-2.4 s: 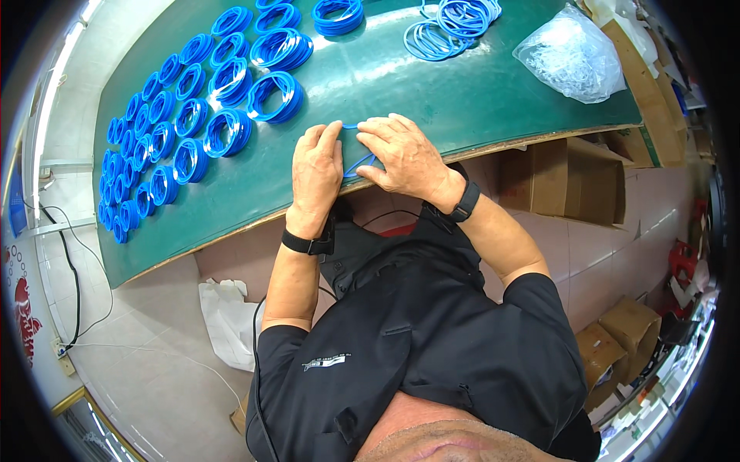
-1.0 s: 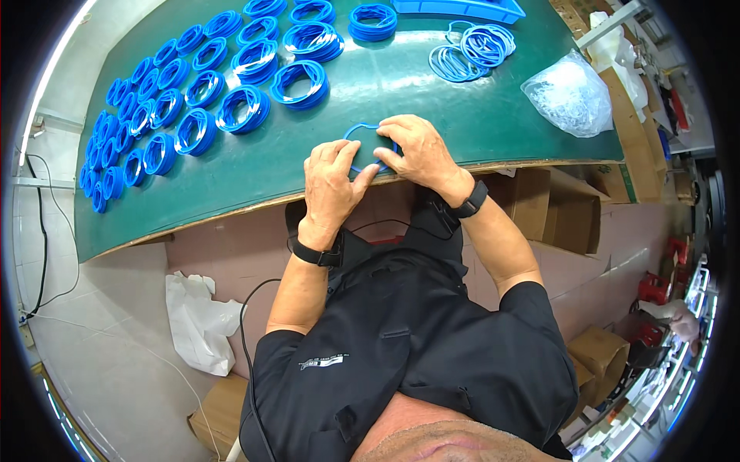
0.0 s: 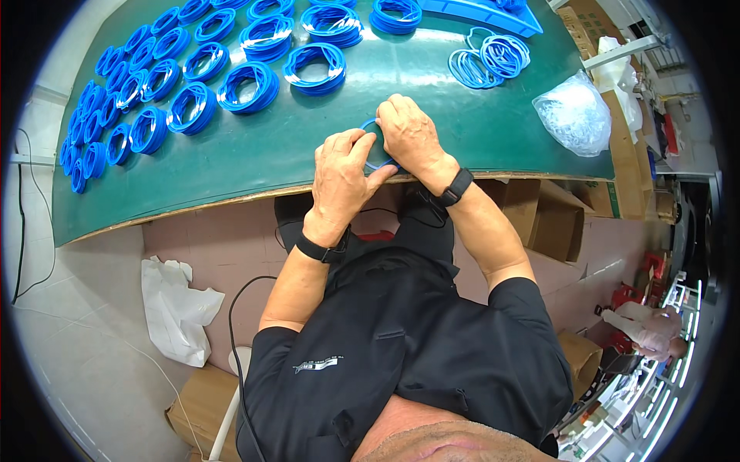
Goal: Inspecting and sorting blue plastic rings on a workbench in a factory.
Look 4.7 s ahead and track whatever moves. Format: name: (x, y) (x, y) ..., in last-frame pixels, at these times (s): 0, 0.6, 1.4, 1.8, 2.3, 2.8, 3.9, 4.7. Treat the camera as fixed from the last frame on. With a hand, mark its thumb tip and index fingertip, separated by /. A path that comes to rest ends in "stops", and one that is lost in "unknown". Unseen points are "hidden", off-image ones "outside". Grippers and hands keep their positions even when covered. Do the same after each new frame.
thin clear film strip: hidden hidden hidden (385, 157) (401, 168) (404, 164) (512, 154) (572, 125)
left hand: (389, 171)/(373, 137) (384, 169)/(365, 125) (364, 162)/(350, 125) (377, 168)/(357, 129) (363, 156)/(350, 129) (350, 151)/(345, 126) (362, 156)/(353, 130) (364, 156)/(354, 131)
right hand: (383, 124)/(385, 120) (380, 131)/(382, 127) (376, 153)/(383, 149) (405, 163)/(407, 160) (416, 177)/(415, 173) (411, 187)/(414, 182) (536, 157)/(535, 157) (582, 122)/(583, 118)

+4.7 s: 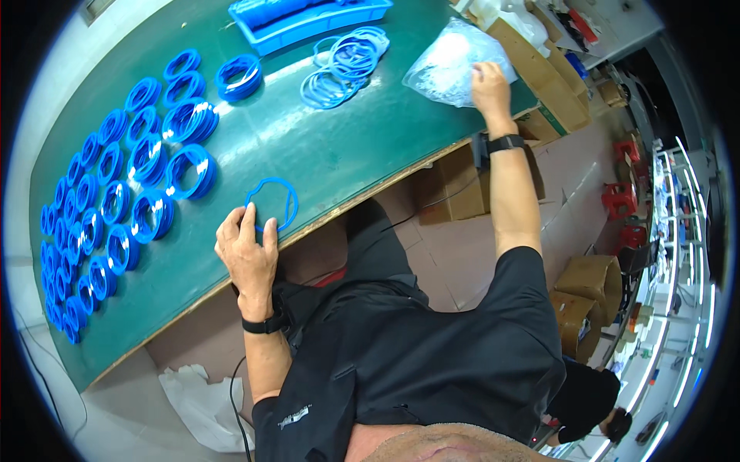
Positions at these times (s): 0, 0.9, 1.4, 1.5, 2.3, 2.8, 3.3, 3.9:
blue plastic ring: (271, 206) (285, 216) (288, 186) (284, 178) (238, 75) stops
blue plastic ring: hidden hidden hidden hidden hidden hidden (321, 100) (273, 194)
left hand: (269, 224)/(249, 207) (277, 223)/(266, 212) (277, 218)/(269, 209) (276, 218)/(268, 210) (283, 222)/(272, 211) (282, 222)/(270, 211) (277, 222)/(267, 211) (275, 220)/(267, 206)
right hand: (473, 70)/(473, 66) (311, 238)/(301, 229) (315, 200)/(311, 194) (314, 193)/(310, 187) (247, 87)/(246, 79) (294, 101)/(295, 85) (320, 142)/(318, 122) (305, 211)/(293, 195)

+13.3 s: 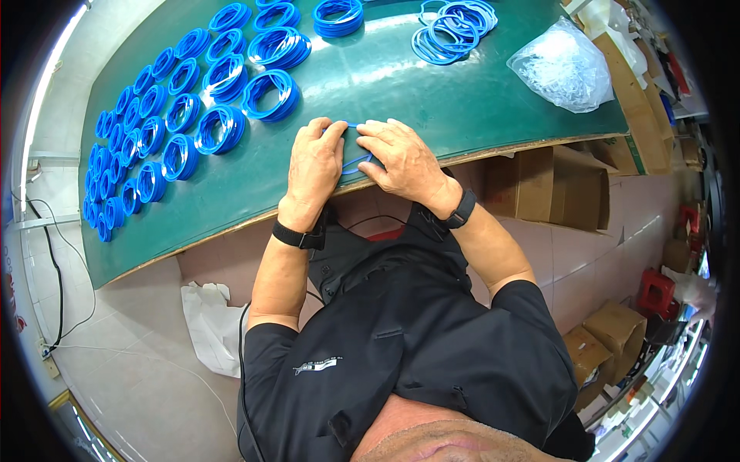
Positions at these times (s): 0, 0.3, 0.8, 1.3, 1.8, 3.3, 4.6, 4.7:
blue plastic ring: (350, 149) (351, 148) (351, 146) (353, 145) (356, 143) (354, 144) (367, 143) (368, 144)
left hand: (340, 141)/(345, 124) (341, 139)/(346, 122) (345, 157)/(342, 137) (357, 172)/(346, 160) (359, 173)/(349, 161) (360, 170)/(342, 141) stops

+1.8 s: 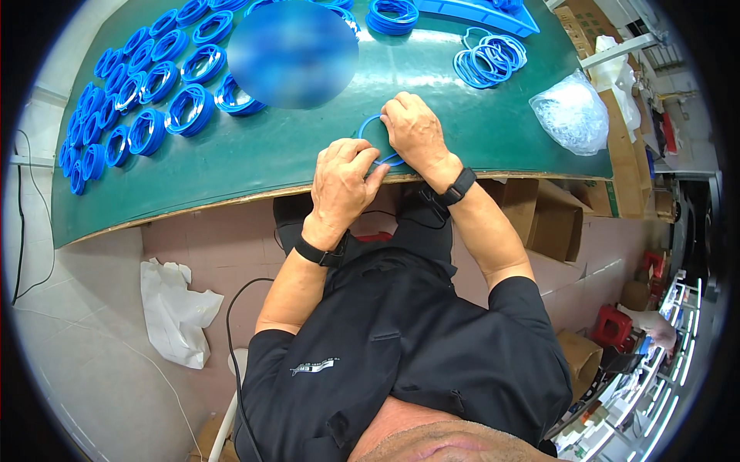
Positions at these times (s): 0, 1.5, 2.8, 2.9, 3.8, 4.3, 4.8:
thin clear film strip: hidden (383, 141) (387, 148) (387, 150) (429, 158) (424, 176) (416, 187)
left hand: (382, 170)/(376, 155) (382, 167)/(374, 134) (382, 165)/(375, 130) (381, 165)/(374, 130) (382, 161)/(373, 130) (375, 154)/(373, 131) (373, 152)/(373, 130)
right hand: (385, 118)/(388, 117) (396, 145)/(398, 141) (400, 162)/(402, 156) (401, 163)/(402, 158) (456, 171)/(452, 164) (452, 192)/(447, 188) (447, 214)/(440, 212)

